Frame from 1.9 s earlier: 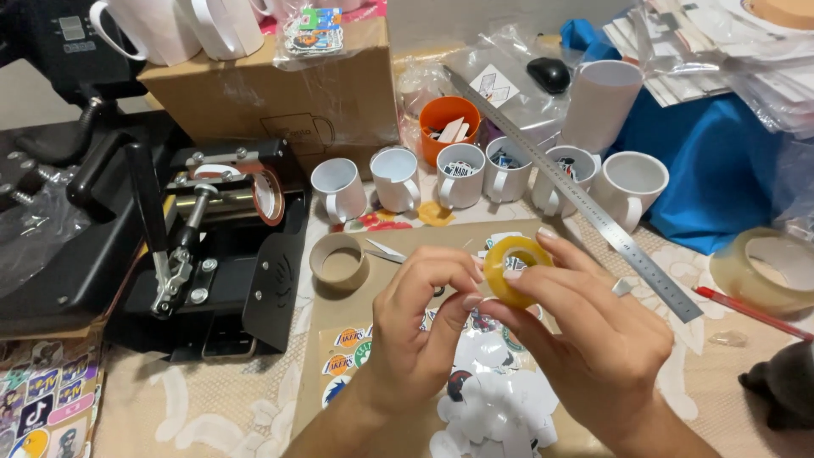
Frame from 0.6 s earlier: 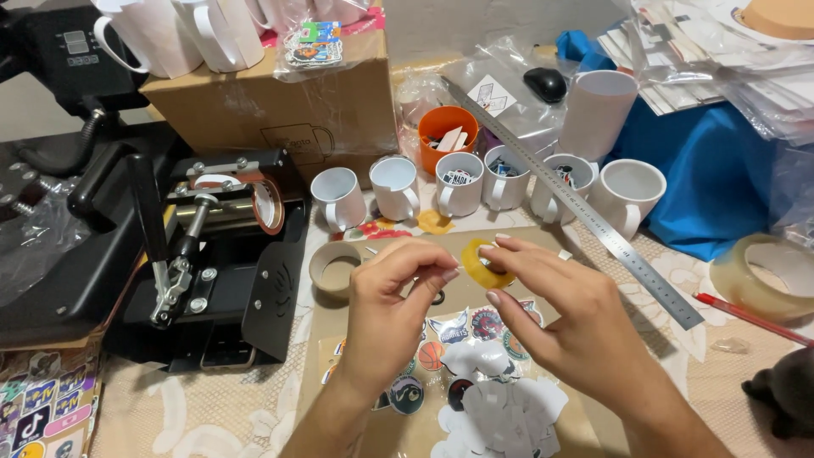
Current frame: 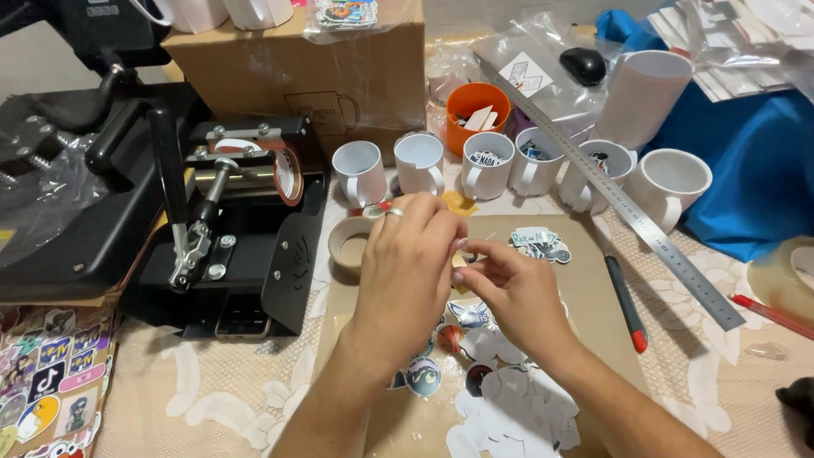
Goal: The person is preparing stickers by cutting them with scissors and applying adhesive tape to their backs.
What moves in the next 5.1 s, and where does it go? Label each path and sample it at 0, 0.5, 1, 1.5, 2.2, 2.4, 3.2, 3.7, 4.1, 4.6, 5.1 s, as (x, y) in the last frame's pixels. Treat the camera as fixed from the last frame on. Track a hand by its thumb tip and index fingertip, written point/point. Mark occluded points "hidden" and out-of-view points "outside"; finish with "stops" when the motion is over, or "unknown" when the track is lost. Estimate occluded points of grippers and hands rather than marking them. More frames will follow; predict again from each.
small yellow tape roll: (459, 265) (444, 278) (444, 289) (436, 288) (467, 307) (449, 306) (467, 286) (463, 282) (462, 276) (475, 280) (468, 307)
black-handled scissors: hidden hidden (450, 258) (459, 265) (546, 318) (534, 314) (537, 298) (537, 285) (540, 275) (546, 270) (493, 295)
left hand: (444, 242)/(453, 244) (435, 241)/(432, 250) (428, 247)/(424, 259) (430, 250)/(422, 263) (448, 268)/(452, 279) (443, 265)/(451, 277) (452, 259)/(479, 212) (462, 256)/(475, 216) (460, 250)/(464, 196) (449, 234)/(459, 184) (449, 222)/(451, 183)
right hand: (457, 275)/(455, 253) (432, 279)/(439, 257) (459, 252)/(453, 243) (469, 269)/(467, 257) (558, 362)/(566, 325) (543, 364)/(552, 326) (546, 340)/(557, 316) (548, 326)/(556, 291) (562, 312)/(563, 282) (553, 312)/(562, 279) (484, 332)/(496, 310)

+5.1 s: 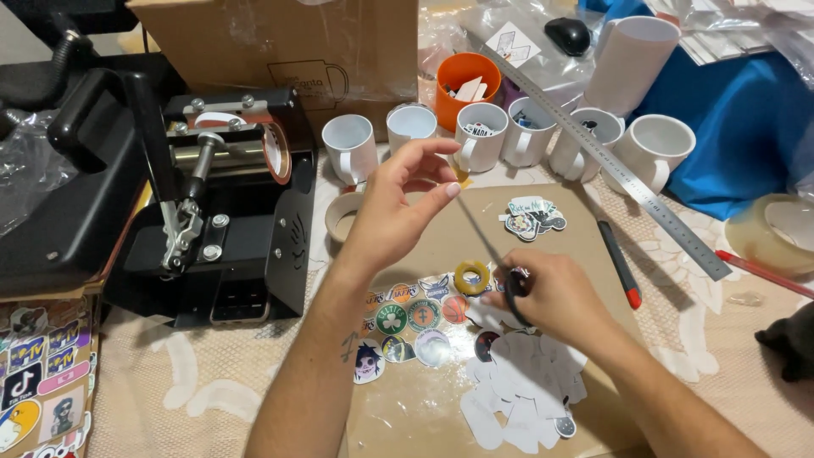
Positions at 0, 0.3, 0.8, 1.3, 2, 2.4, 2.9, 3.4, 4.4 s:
small yellow tape roll: (472, 277) (462, 278) (508, 253) (543, 250) (517, 241) (507, 246) (507, 244) (497, 253) (496, 255)
black-handled scissors: (499, 262) (462, 276) (534, 310) (530, 323) (498, 308) (489, 306) (489, 307) (480, 308) (478, 309)
left hand: (458, 187)/(459, 147) (430, 165)/(424, 126) (415, 159)/(408, 123) (497, 230)/(491, 167) (499, 238)/(493, 185) (487, 229)/(492, 177) (473, 211)/(478, 145) (472, 234)/(488, 160) (470, 237)/(497, 171)
right hand: (489, 300)/(500, 278) (483, 306)/(476, 284) (509, 282)/(526, 290) (543, 291)/(546, 288) (518, 285)/(523, 275) (511, 285)/(514, 274) (516, 277)/(515, 272) (518, 278)/(508, 275) (520, 275)/(507, 277)

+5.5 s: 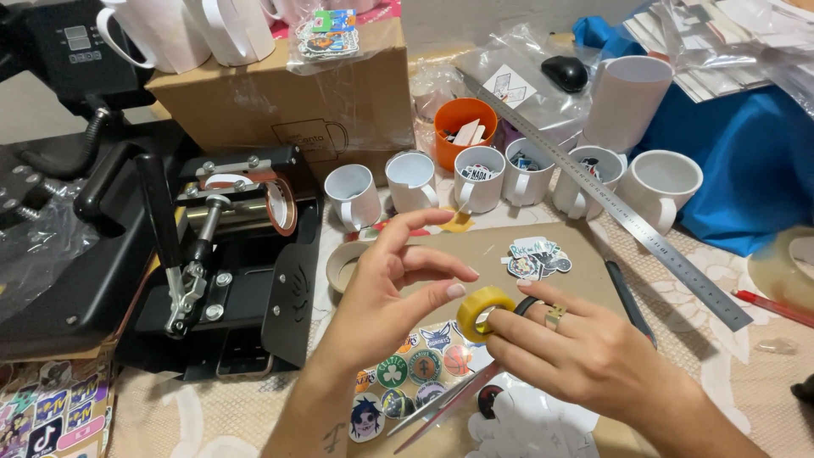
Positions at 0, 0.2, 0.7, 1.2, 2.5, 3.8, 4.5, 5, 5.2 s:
small yellow tape roll: (485, 314) (485, 315) (472, 314) (442, 319) (420, 300) (417, 293) (420, 285) stops
black-handled scissors: (473, 382) (476, 381) (471, 381) (464, 312) (464, 317) (487, 303) (458, 299) stops
left hand: (465, 288)/(452, 219) (467, 291)/(452, 217) (459, 274)/(442, 210) (442, 272)/(400, 195) (423, 258)/(402, 181) (424, 253)/(386, 161) (420, 249)/(378, 158) (421, 248)/(376, 157) (409, 245)/(363, 153)
right hand: (508, 345)/(498, 342) (503, 347)/(497, 343) (494, 337)/(491, 344) (452, 349)/(482, 330) (566, 358)/(553, 309) (569, 347)/(568, 293) (547, 331)/(544, 290) stops

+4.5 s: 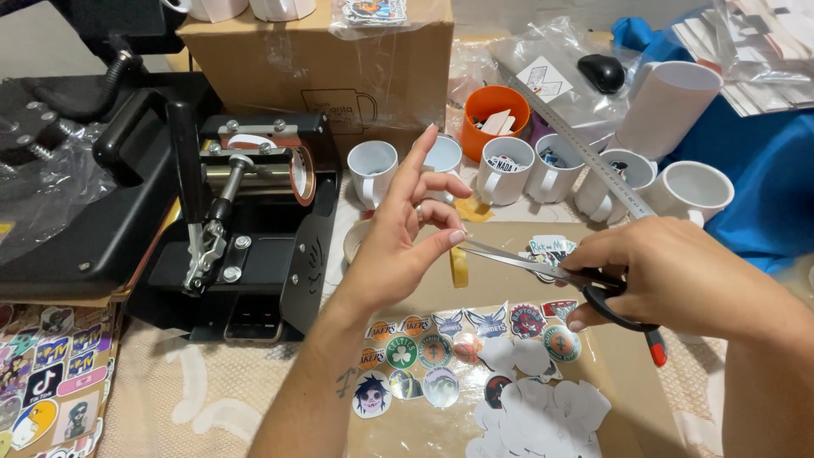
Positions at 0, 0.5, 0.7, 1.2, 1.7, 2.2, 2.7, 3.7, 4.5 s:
small yellow tape roll: (458, 266) (456, 266) (454, 266) (450, 260) (451, 258) (443, 254) hidden hidden hidden
black-handled scissors: (565, 275) (565, 271) (564, 270) (553, 264) (564, 276) (519, 264) (466, 241) (516, 247) (516, 247)
left hand: (462, 230)/(431, 132) (464, 230)/(428, 131) (453, 224)/(417, 125) (456, 228)/(425, 126) (459, 227)/(416, 122) (450, 213)/(393, 113) (391, 259)/(384, 106) (468, 329)/(375, 129) (485, 328)/(413, 137)
right hand: (574, 326)/(574, 286) (569, 322)/(573, 289) (572, 320)/(570, 285) (566, 315)/(568, 281) (572, 327)/(571, 286) (529, 300)/(552, 284) (469, 268)/(463, 242) (522, 275)/(544, 273) (546, 242)/(538, 232)

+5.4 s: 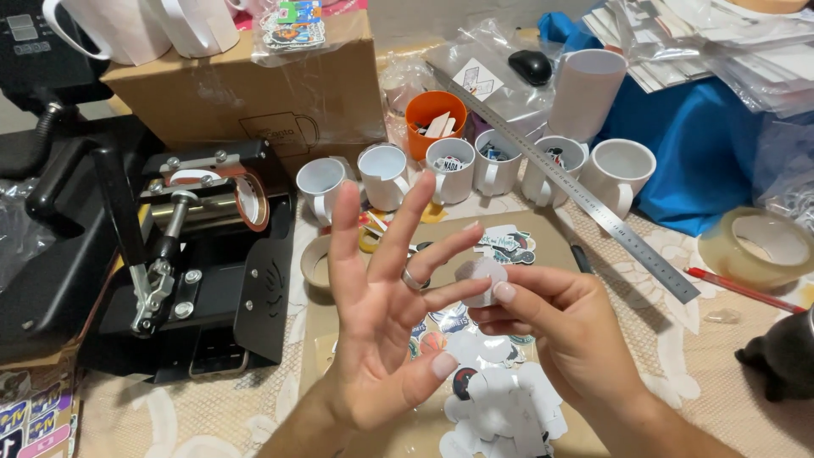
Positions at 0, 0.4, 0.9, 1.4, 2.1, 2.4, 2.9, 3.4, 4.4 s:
round white-backed sticker: (482, 281) (489, 283) (491, 282) (497, 291) (474, 313) (473, 292) (475, 287) (485, 271) (540, 274)
left hand: (444, 347)/(351, 194) (458, 352)/(361, 205) (475, 349)/(385, 233) (477, 311)/(411, 282) (465, 300)/(328, 229) (448, 284)/(319, 191) (454, 277)/(338, 186) (474, 291)/(436, 322) (472, 314)/(449, 199)
right hand: (500, 291)/(482, 277) (512, 294)/(495, 274) (509, 298)/(497, 275) (501, 304)/(496, 286) (484, 328)/(477, 309) (487, 309)/(477, 284) (484, 314)/(481, 280) (493, 290)/(492, 272) (562, 292)/(564, 276)

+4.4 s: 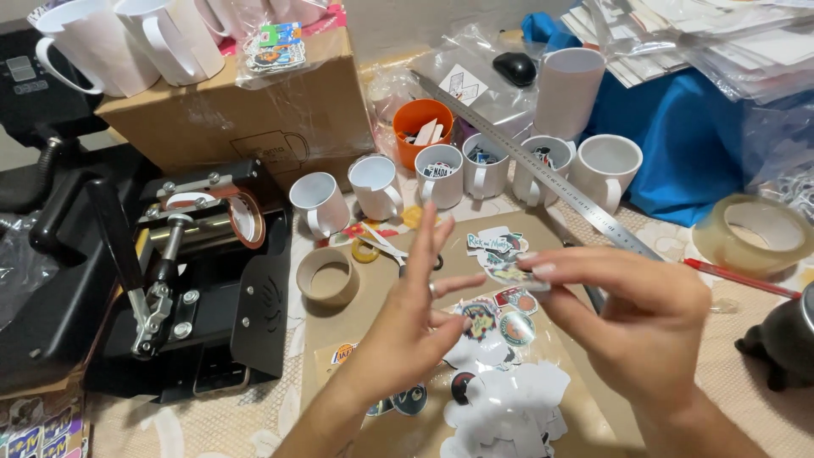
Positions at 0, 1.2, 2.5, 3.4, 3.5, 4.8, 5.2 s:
round white-backed sticker: (515, 272) (455, 286) (469, 285) (456, 349) (461, 296) hidden hidden
left hand: (456, 316)/(425, 204) (447, 312)/(329, 202) (449, 301)/(349, 228) (440, 297)/(398, 210) (442, 297)/(400, 211) (384, 293)/(266, 241) (396, 294)/(292, 232)
right hand: (537, 289)/(539, 273) (480, 286)/(471, 289) (478, 300)/(475, 282) (459, 365)/(463, 359) (444, 313)/(449, 311) (499, 257)/(496, 215) (501, 251)/(498, 215)

